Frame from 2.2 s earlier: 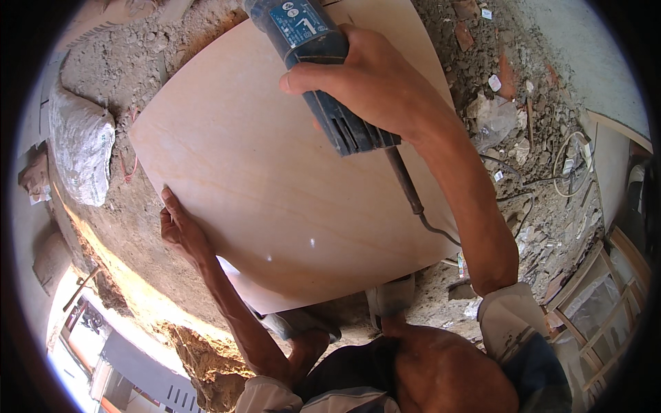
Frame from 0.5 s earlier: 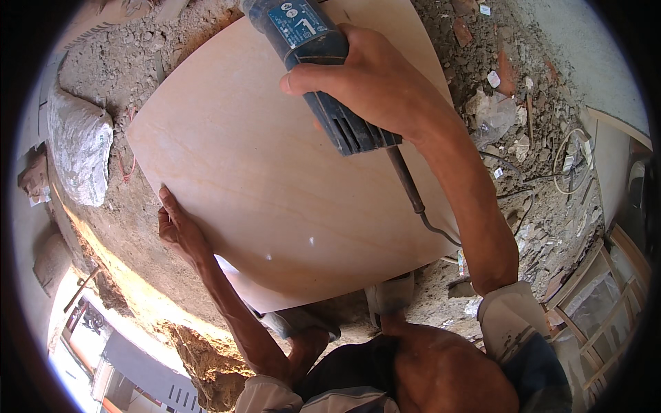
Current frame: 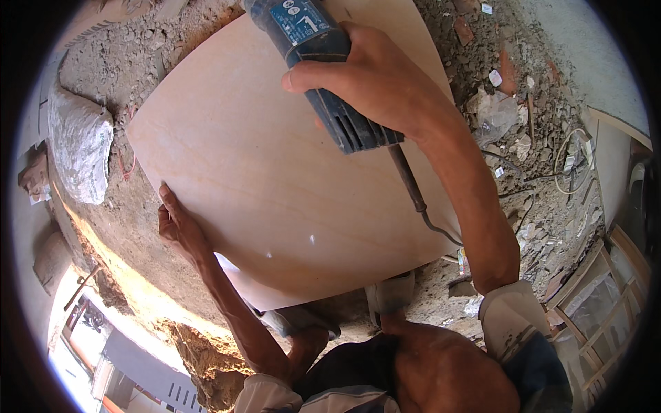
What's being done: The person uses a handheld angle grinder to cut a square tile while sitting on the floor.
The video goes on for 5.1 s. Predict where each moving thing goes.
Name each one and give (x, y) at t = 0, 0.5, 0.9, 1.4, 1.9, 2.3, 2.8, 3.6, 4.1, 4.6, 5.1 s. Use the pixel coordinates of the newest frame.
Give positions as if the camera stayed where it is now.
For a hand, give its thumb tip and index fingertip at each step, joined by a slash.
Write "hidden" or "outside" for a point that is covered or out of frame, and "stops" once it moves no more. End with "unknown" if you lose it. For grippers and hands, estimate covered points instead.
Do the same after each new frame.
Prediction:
blue corded angle grinder: (314, 45) (310, 43) (309, 45) (321, 35) (309, 42) (278, 51) (299, 52) (245, 85) (245, 79) stops
left hand: (164, 185)/(183, 197) (165, 184)/(184, 196) (164, 184)/(183, 195) (165, 184)/(184, 193) (166, 189)/(188, 198) (176, 210)/(193, 213) (165, 192)/(188, 200) (194, 239)/(216, 239) stops
right hand: (296, 88)/(316, 86) (291, 85)/(312, 73) (294, 89)/(319, 66) (290, 95)/(315, 59) (291, 93)/(315, 68) (264, 99)/(293, 72) (287, 104)/(309, 70) (234, 134)/(259, 95) (234, 125)/(260, 96) (235, 122)/(255, 94) (236, 120)/(259, 97)

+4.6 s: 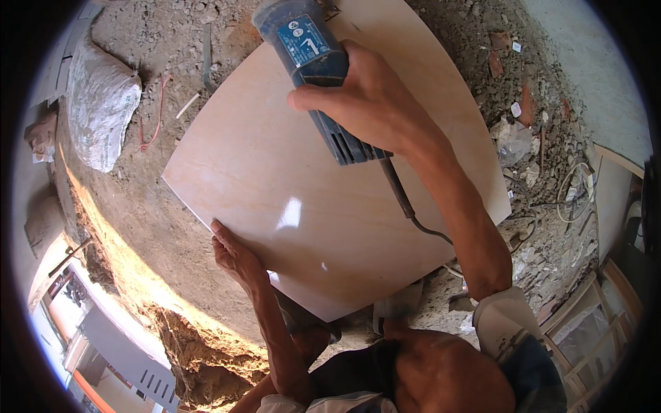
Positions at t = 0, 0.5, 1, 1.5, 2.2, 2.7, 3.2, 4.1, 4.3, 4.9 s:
blue corded angle grinder: (314, 64) (316, 64) (317, 58) (318, 60) (319, 61) (319, 61) (315, 62) (595, 84) (467, 51) (326, 77)
large beige square tile: (334, 158) (333, 159) (333, 159) (334, 160) (334, 160) (334, 160) (334, 158) (318, 152) stops
left hand: (214, 222)/(232, 226) (213, 223)/(232, 227) (214, 223)/(231, 225) (215, 223)/(232, 226) (215, 223)/(232, 225) (215, 223)/(231, 225) (215, 222)/(232, 226) (177, 155)/(197, 176) (175, 161)/(193, 177) (177, 182)/(196, 192)
right hand: (300, 104)/(317, 85) (300, 103)/(320, 88) (304, 98)/(329, 99) (305, 100)/(328, 99) (305, 101)/(329, 102) (303, 103)/(323, 95) (301, 104)/(319, 87) (585, 142)/(545, 78) (433, 124)/(438, 75) (303, 120)/(332, 95)

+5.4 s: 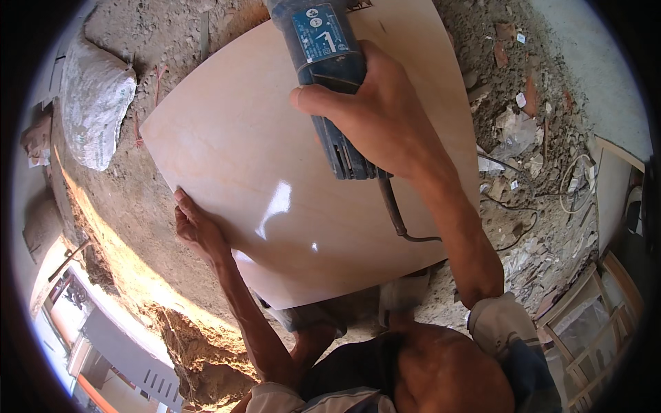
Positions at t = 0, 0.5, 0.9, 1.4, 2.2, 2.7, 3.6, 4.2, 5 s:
blue corded angle grinder: (328, 60) (320, 59) (317, 53) (316, 50) (318, 50) (319, 50) (320, 51) (315, 53) (335, 66)
right hand: (304, 101)/(329, 82) (294, 99)/(319, 92) (291, 91)/(314, 97) (289, 87)/(312, 97) (292, 86)/(315, 99) (292, 86)/(315, 101) (293, 87)/(315, 102) (295, 99)/(321, 86) (319, 117)/(337, 86)

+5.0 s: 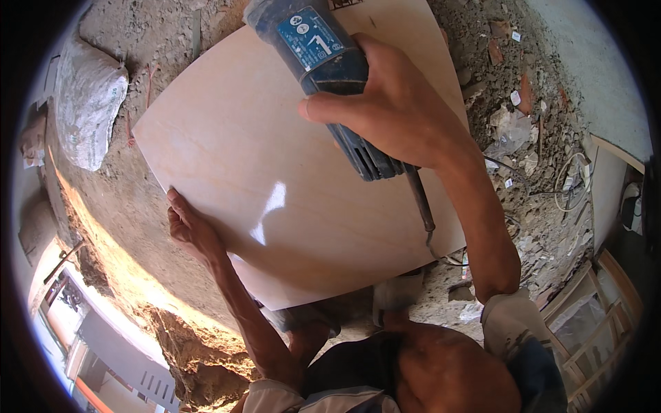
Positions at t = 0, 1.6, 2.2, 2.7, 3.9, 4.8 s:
blue corded angle grinder: (326, 62) (556, 26) (599, 92) (614, 119) (621, 174) (619, 215)
large beige square tile: (305, 148) (317, 141) (318, 133) (302, 149) (302, 149) (308, 122)
left hand: (172, 190)/(189, 194) (174, 121)/(192, 142) (195, 46)/(190, 67) (220, 54)/(189, 57) (537, 262)/(544, 208) (230, 224)/(245, 224)
right hand: (309, 113)/(328, 83) (581, 90)/(521, 35) (624, 182)/(560, 97) (608, 271)/(552, 125) (566, 235)/(587, 191) (605, 236)/(592, 204)

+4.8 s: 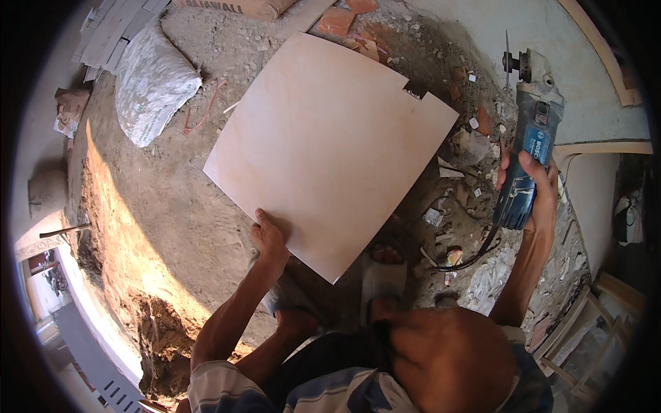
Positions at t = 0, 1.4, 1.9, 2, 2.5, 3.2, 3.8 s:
blue corded angle grinder: (535, 136) (540, 183) (539, 223) (541, 227) (535, 211) (493, 253) (476, 236)
large beige square tile: (325, 150) (334, 123) (342, 123) (345, 126) (350, 123) (335, 118) (325, 137)
left hand: (253, 207)/(263, 219) (245, 103)/(238, 129) (272, 64)/(259, 80) (277, 63)/(263, 77) (283, 53)/(260, 60) (276, 71)/(255, 66) (274, 72)/(240, 70)
right hand: (523, 149)/(515, 145) (537, 206)/(524, 181) (535, 250)/(520, 218) (539, 253)/(522, 223) (535, 235)/(516, 208) (497, 271)/(484, 255) (483, 252)/(471, 242)

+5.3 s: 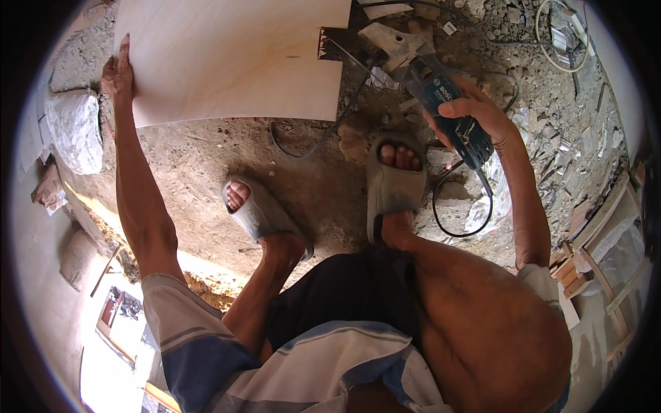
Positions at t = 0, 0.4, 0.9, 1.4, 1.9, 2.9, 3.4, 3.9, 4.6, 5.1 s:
large beige square tile: (236, 36) (238, 36) (237, 39) (240, 42) (242, 45) (242, 44) (240, 44) (247, 47) (255, 46) (253, 48)
right hand: (443, 108)/(425, 90) (440, 105)/(421, 82) (440, 105)/(422, 89) (438, 102)/(419, 83) (438, 101)/(416, 78) (437, 102)/(419, 90) (436, 105)/(419, 89) (439, 102)/(423, 93) stops

